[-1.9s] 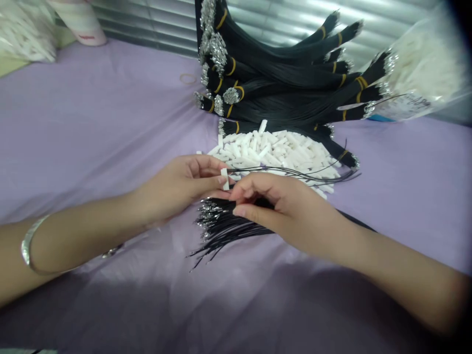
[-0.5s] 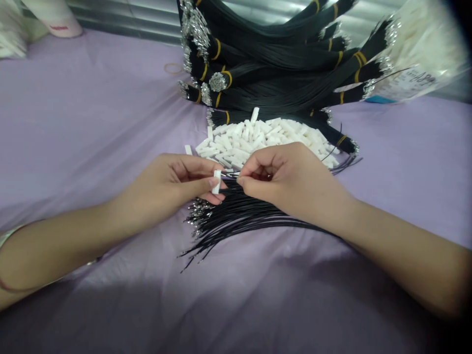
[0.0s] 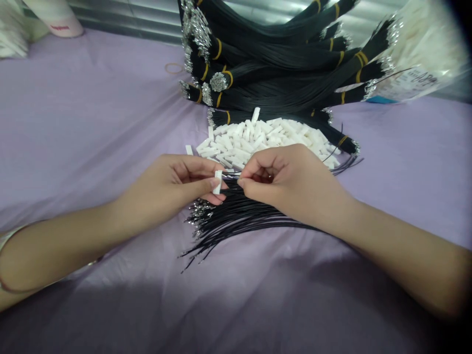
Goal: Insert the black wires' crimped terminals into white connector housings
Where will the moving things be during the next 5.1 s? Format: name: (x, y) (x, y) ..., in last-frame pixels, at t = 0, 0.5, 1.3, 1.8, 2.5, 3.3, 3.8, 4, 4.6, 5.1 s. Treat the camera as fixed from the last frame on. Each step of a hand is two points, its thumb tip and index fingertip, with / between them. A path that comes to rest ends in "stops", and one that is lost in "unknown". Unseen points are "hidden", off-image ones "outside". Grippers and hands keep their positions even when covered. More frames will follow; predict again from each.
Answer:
left hand: (226, 184)/(230, 178) (226, 184)/(230, 179) (229, 185)/(236, 180) (231, 187)/(238, 179) (229, 183)/(236, 181) (224, 174)/(230, 174) stops
right hand: (245, 184)/(246, 191) (243, 182)/(245, 190) (246, 188)/(247, 195) (243, 185)/(241, 192) (238, 180)/(232, 187) (219, 250)/(221, 247) (225, 210)/(220, 213) (229, 201)/(223, 202) (224, 238)/(222, 241) (245, 182)/(245, 189)

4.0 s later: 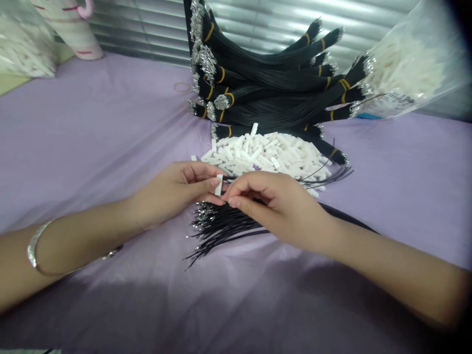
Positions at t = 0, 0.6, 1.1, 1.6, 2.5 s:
black crimped wire: hidden hidden (280, 193) (265, 187) (258, 185)
right hand: (230, 205)/(225, 206) (225, 239)/(223, 243) (245, 189)/(245, 195) (244, 183)/(244, 188) (237, 183)/(238, 189)

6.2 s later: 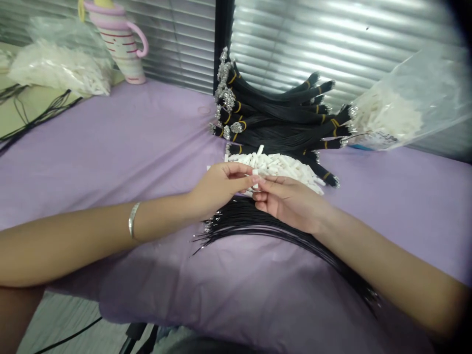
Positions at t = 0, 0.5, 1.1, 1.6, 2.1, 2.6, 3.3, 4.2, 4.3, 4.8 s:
white connector housing: (255, 180) (223, 154) (234, 196) (234, 197) (233, 198) (233, 199) (234, 199) (234, 200) (233, 196) (231, 189)
black crimped wire: hidden hidden (275, 203) (272, 206) (270, 209) (269, 209) (269, 208) (259, 212) hidden hidden
left hand: (260, 180)/(258, 177) (230, 152)/(228, 156) (239, 197)/(238, 194) (240, 198)/(236, 195) (239, 200)/(235, 195) (238, 200)/(234, 195) (239, 200)/(233, 196) (241, 204)/(235, 197) (239, 197)/(235, 192) (235, 189)/(233, 186)
right hand: (256, 180)/(254, 183) (231, 208)/(232, 211) (251, 204)/(249, 207) (252, 208)/(253, 214) (252, 211)/(252, 217) (250, 210)/(248, 214) (250, 209)/(248, 215) (243, 209)/(242, 216) (247, 207)/(242, 205) (234, 216)/(231, 219)

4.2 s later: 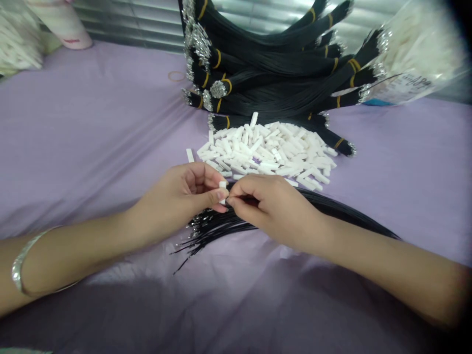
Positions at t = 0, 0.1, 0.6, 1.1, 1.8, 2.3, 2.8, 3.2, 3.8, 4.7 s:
white connector housing: (223, 192) (221, 186) (217, 177) (218, 179) (219, 181) (214, 173) (216, 175) (216, 176) (217, 179) (218, 182)
black crimped wire: hidden hidden hidden hidden hidden hidden hidden (265, 193) (278, 181) (278, 183)
left hand: (233, 196)/(225, 187) (229, 187)/(223, 180) (223, 176)/(219, 172) (226, 178)/(226, 176) (228, 180)/(223, 174) (221, 171)/(218, 165) (224, 174)/(219, 167) (225, 176)/(220, 170) (225, 180)/(226, 174) (226, 183)/(228, 176)
right hand: (236, 200)/(237, 209) (241, 199)/(234, 197) (225, 212)/(222, 216) (248, 189)/(249, 196) (243, 190)/(242, 194) (225, 212)/(224, 210) (228, 212)/(228, 216) (234, 200)/(227, 200) (247, 184)/(248, 195) (250, 189)/(251, 196)

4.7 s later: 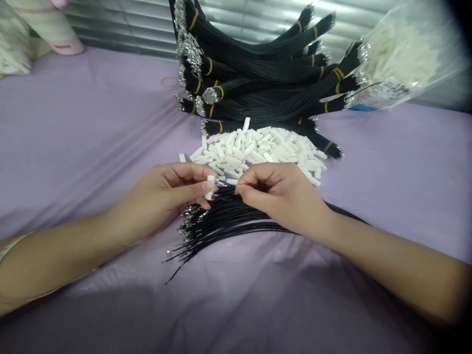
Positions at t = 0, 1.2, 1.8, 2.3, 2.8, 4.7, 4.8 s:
white connector housing: (210, 187) (212, 191) (214, 193) (214, 193) (214, 193) hidden (229, 182)
left hand: (218, 188)/(220, 181) (219, 192)/(223, 186) (220, 195)/(222, 187) (221, 194)/(220, 186) (220, 194)/(219, 187) (247, 195)/(258, 170) (237, 188)/(237, 180)
right hand: (242, 193)/(243, 200) (240, 195)/(240, 202) (237, 195)/(236, 205) stops

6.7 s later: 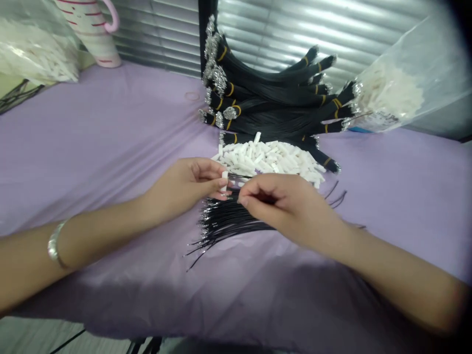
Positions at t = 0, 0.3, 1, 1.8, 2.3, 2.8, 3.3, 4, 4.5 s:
white connector housing: (224, 182) (226, 189) (227, 190) (226, 190) (228, 189) (231, 191) (232, 187) (231, 186) (226, 178)
black crimped wire: (291, 170) (295, 177) (295, 179) (293, 181) (297, 184) (306, 189) (307, 176) (305, 189) (289, 170)
black crimped wire: (273, 201) (268, 197) (268, 199) (264, 199) (262, 200) (266, 200) (272, 198) (264, 196) hidden
left hand: (233, 183)/(229, 179) (234, 191)/(231, 187) (233, 193)/(231, 186) (234, 193)/(229, 186) (235, 192)/(233, 188) (234, 198)/(237, 190) (238, 195)/(240, 189) (238, 193)/(237, 188) (232, 182)/(233, 177)
right hand: (246, 203)/(246, 212) (248, 199)/(250, 208) (250, 203)/(251, 210) (245, 200)/(244, 207) (242, 202)/(240, 210) (241, 200)/(240, 208) (245, 199)/(245, 206) (242, 196)/(240, 205) (232, 219)/(231, 222)

